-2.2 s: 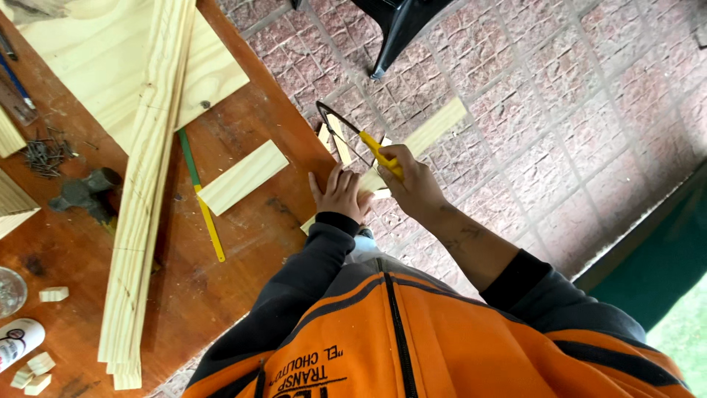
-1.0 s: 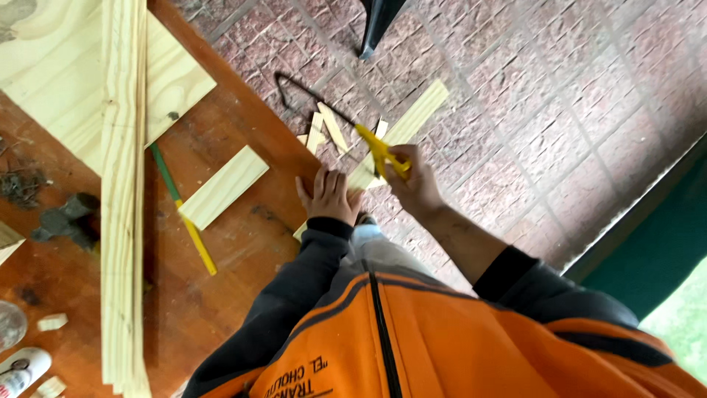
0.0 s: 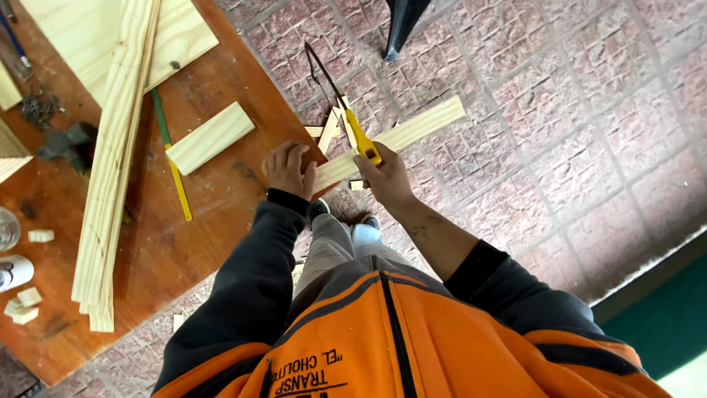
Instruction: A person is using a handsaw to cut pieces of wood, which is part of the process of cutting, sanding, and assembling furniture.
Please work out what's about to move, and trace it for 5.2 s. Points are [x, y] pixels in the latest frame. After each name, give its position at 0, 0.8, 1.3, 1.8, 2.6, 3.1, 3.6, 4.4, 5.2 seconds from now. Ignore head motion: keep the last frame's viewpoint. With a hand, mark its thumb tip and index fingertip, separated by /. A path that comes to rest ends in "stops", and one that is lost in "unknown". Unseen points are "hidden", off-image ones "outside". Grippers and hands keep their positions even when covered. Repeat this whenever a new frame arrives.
hacksaw with yellow handle: [345, 108] [341, 141] [352, 138] [368, 160] [363, 171] [374, 145] [369, 168] [344, 129] [365, 157]
shorter pine slat: [370, 153] [359, 142] [361, 142] [363, 136] [363, 136] [372, 147] stops
left hand: [317, 163]/[309, 147] [334, 184]/[326, 147] [334, 183]/[326, 151] [333, 181]/[327, 150] [331, 178]/[326, 149] [336, 181]/[334, 154] stops
right hand: [358, 157]/[361, 164] [365, 215]/[367, 212] [394, 206]/[392, 215] [412, 231]/[412, 242] [399, 236]/[403, 238] [397, 224]/[398, 232] [403, 241]/[403, 251] [381, 212]/[384, 221] [399, 235]/[402, 243]

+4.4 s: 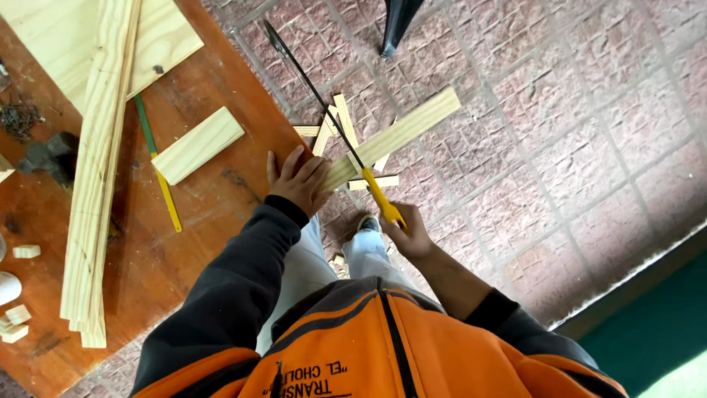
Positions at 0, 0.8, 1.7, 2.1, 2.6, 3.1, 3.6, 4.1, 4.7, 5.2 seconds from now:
hacksaw with yellow handle: [340, 135] [363, 163] [347, 139] [344, 130] [401, 203] [400, 129] [393, 127] [379, 146] [340, 170] [316, 171]
shorter pine slat: [367, 154] [371, 150] [365, 157] [361, 154] [310, 171] [311, 177] [314, 185] [279, 192] [164, 290] [97, 324]
left hand: [331, 190]/[329, 163] [331, 190]/[332, 161] [333, 189]/[331, 162] [335, 190]/[332, 164] [335, 186]/[329, 162] [334, 190]/[328, 158] [332, 190]/[328, 165] [304, 184]/[289, 153] [213, 258]/[182, 241] [145, 307]/[119, 309]
right hand: [381, 222]/[384, 230] [400, 245]/[403, 253] [376, 196]/[389, 181] [365, 180]/[372, 159] [415, 195]/[415, 190] [429, 174]/[438, 150] [414, 181]/[426, 152] [406, 188]/[419, 162] [368, 190]/[365, 165] [344, 188]/[339, 162]

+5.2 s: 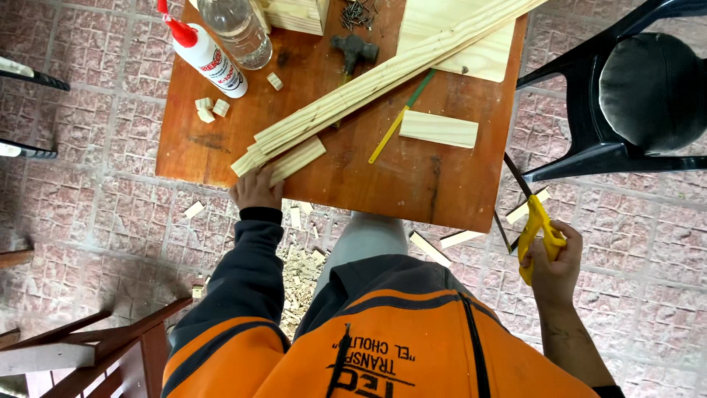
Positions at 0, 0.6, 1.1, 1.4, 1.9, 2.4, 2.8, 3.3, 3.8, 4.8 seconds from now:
hacksaw with yellow handle: [527, 212] [531, 212] [537, 212] [559, 228] [602, 272] [605, 262] [651, 279] [692, 276] [670, 286] [575, 157]
long pine slat: [381, 77] [403, 65] [437, 52] [464, 129] [472, 187] [432, 172] [436, 188] [441, 185] [413, 189] [438, 199]
left hand: [284, 182]/[272, 167] [332, 127]/[319, 100] [333, 125]/[317, 105] [334, 181]/[323, 159] [349, 206]/[347, 182] [318, 179]/[322, 154] [322, 191]/[321, 166] [435, 212]/[434, 191] [430, 193]/[437, 177] [576, 177]/[564, 176]
right hand: [537, 239]/[553, 221] [540, 240]/[555, 225] [545, 242]/[559, 228] [566, 258]/[583, 245] [609, 299]/[632, 292] [624, 296]/[657, 293] [650, 311]/[678, 308] [667, 320]/outside [650, 338]/[689, 335] [560, 219]/[591, 202]

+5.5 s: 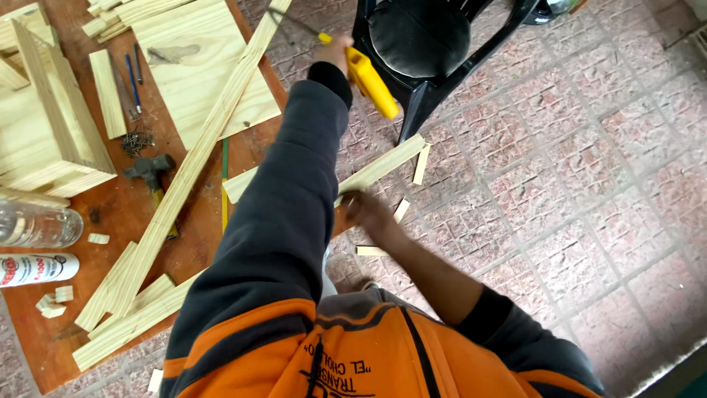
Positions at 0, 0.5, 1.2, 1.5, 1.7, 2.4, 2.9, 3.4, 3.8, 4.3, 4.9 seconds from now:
hacksaw with yellow handle: [342, 57] [339, 79] [379, 100] [353, 111] [369, 128] [378, 175] [380, 190] [375, 191] [372, 194] [370, 196] [372, 202]
long pine slat: [260, 245] [260, 245] [260, 245] [260, 245] [260, 245] [270, 241] [283, 239] stops
left hand: [345, 40]/[350, 48] [362, 73]/[362, 85] [393, 99]/[390, 99] [366, 109]/[366, 117] [392, 138]/[388, 143] [336, 218]/[329, 196] [349, 223]/[346, 202] [342, 224]/[339, 202] stops
right hand: [347, 222]/[331, 219] [317, 258]/[328, 273] [324, 290]/[334, 297] [380, 197]/[402, 175] [370, 191]/[384, 174] [403, 225]/[404, 237] [405, 240]/[407, 256] [402, 244]/[405, 258] [399, 247]/[402, 261] [394, 255]/[399, 266] [393, 265]/[396, 273]

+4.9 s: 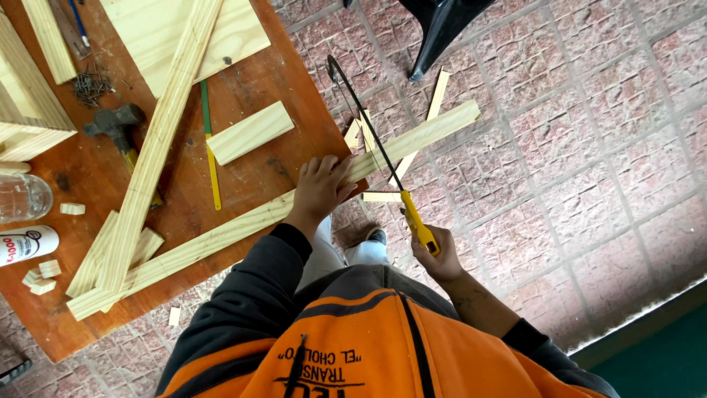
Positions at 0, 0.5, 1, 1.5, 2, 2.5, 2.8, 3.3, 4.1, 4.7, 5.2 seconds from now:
hacksaw with yellow handle: [387, 166] [374, 137] [386, 150] [379, 141] [380, 145] [384, 153] [375, 129] [375, 132] [392, 162] [390, 160] [378, 149]
long pine slat: [278, 208] [281, 209] [283, 206] [285, 206] [280, 207] [278, 207] [279, 208] [274, 210] [276, 207] [268, 211] [257, 216]
right hand: [410, 242]/[413, 250] [398, 216]/[403, 224] [412, 230]/[417, 240] [403, 221]/[406, 233] [409, 228]/[412, 239] [410, 230]/[415, 243] [403, 214]/[405, 225] [403, 212]/[407, 225] [417, 236]/[420, 248] [420, 237]/[422, 247] [411, 208]/[423, 190]

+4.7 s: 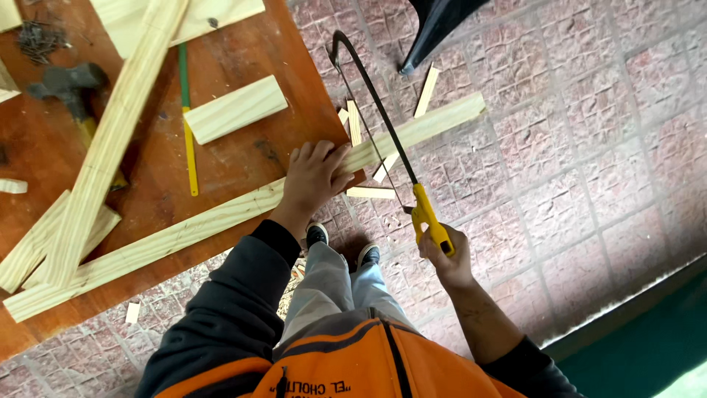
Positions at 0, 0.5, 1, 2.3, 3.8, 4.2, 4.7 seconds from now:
hacksaw with yellow handle: [393, 155] [388, 140] [388, 111] [382, 104] [378, 88] [371, 86] [385, 130]
long pine slat: [254, 203] [243, 208] [253, 200] [263, 195] [271, 201] [270, 197] [276, 193]
left hand: [347, 173]/[347, 145] [349, 171]/[356, 147] [361, 170]/[355, 143] [365, 172]/[358, 144] [334, 185]/[321, 162] [369, 166]/[356, 146] [369, 166]/[356, 147]
right hand: [422, 239]/[423, 249] [421, 208]/[433, 189] [416, 159]/[415, 143] [401, 180]/[398, 189] [405, 173]/[403, 184] [407, 176]/[409, 192] [417, 218]/[420, 232]

